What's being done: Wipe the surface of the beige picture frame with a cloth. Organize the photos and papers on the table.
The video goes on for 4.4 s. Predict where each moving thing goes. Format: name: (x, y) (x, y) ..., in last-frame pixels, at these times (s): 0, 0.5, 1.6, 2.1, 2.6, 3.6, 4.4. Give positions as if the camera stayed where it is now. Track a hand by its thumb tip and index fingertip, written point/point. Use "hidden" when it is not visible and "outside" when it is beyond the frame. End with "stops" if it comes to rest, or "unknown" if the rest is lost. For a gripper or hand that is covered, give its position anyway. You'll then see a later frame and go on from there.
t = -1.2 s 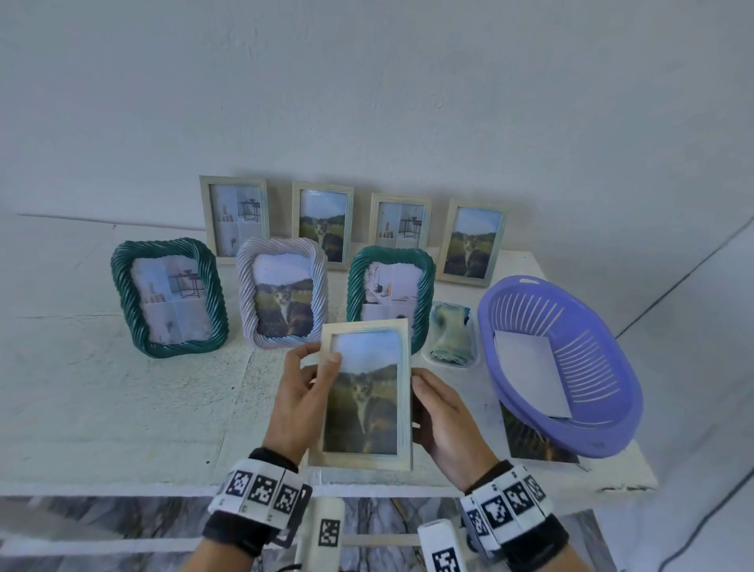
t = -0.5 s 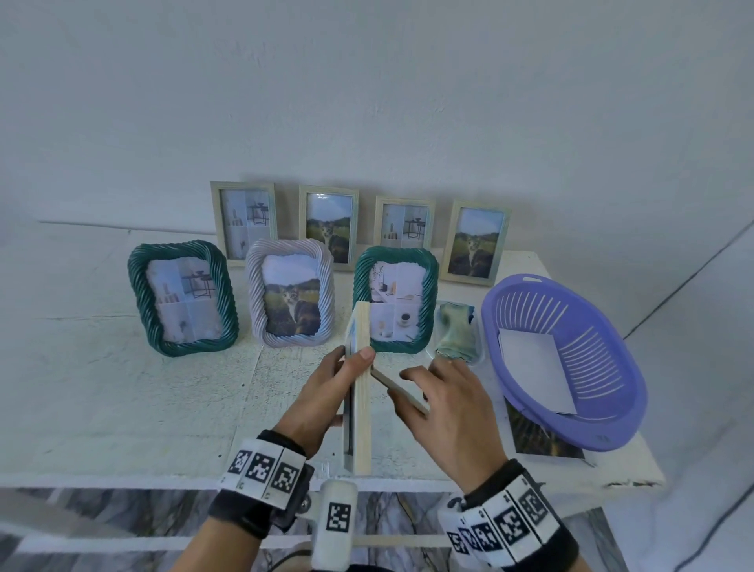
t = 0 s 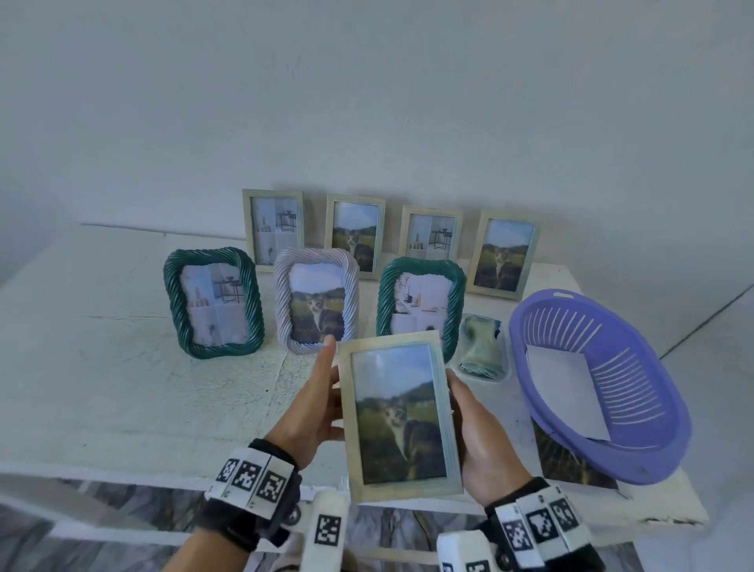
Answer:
beige picture frame with cat photo: (398, 415) (288, 292) (182, 229) (187, 224) stops
purple plastic basket: (598, 384) (598, 384) (598, 384) (598, 384) (598, 384) (623, 346) (634, 380)
stack of loose photos with cat print on top: (568, 462) (568, 462) (568, 462) (568, 462) (568, 462) (570, 437) (526, 492)
left hand: (332, 339)/(376, 371) (215, 210)/(267, 248) (144, 178)/(168, 207) (120, 190)/(129, 200) (278, 287)/(290, 288) (558, 401)/(544, 364) (541, 469)/(536, 411)
right hand: (443, 368)/(410, 388) (343, 253)/(333, 247) (209, 199)/(212, 196) (197, 173)/(193, 164) (341, 303)/(335, 287) (706, 374)/(690, 364) (657, 460)/(644, 449)

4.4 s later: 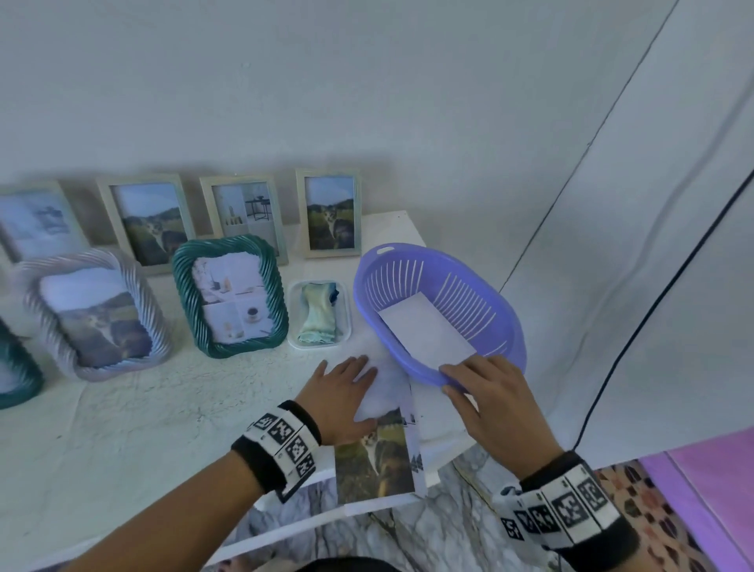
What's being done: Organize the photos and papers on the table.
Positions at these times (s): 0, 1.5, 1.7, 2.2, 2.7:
purple plastic basket: (438, 314) (420, 345) stops
stack of loose photos with cat print on top: (375, 442) (283, 399) (285, 400) (349, 337) (420, 343)
left hand: (378, 419)/(375, 364) (282, 392)/(275, 367) (291, 396)/(281, 367) (307, 361)/(319, 347) (390, 369)/(359, 326)
right hand: (452, 385)/(447, 376) (332, 390)/(330, 388) (328, 401)/(325, 389) (394, 351)/(389, 329) (446, 334)/(432, 320)

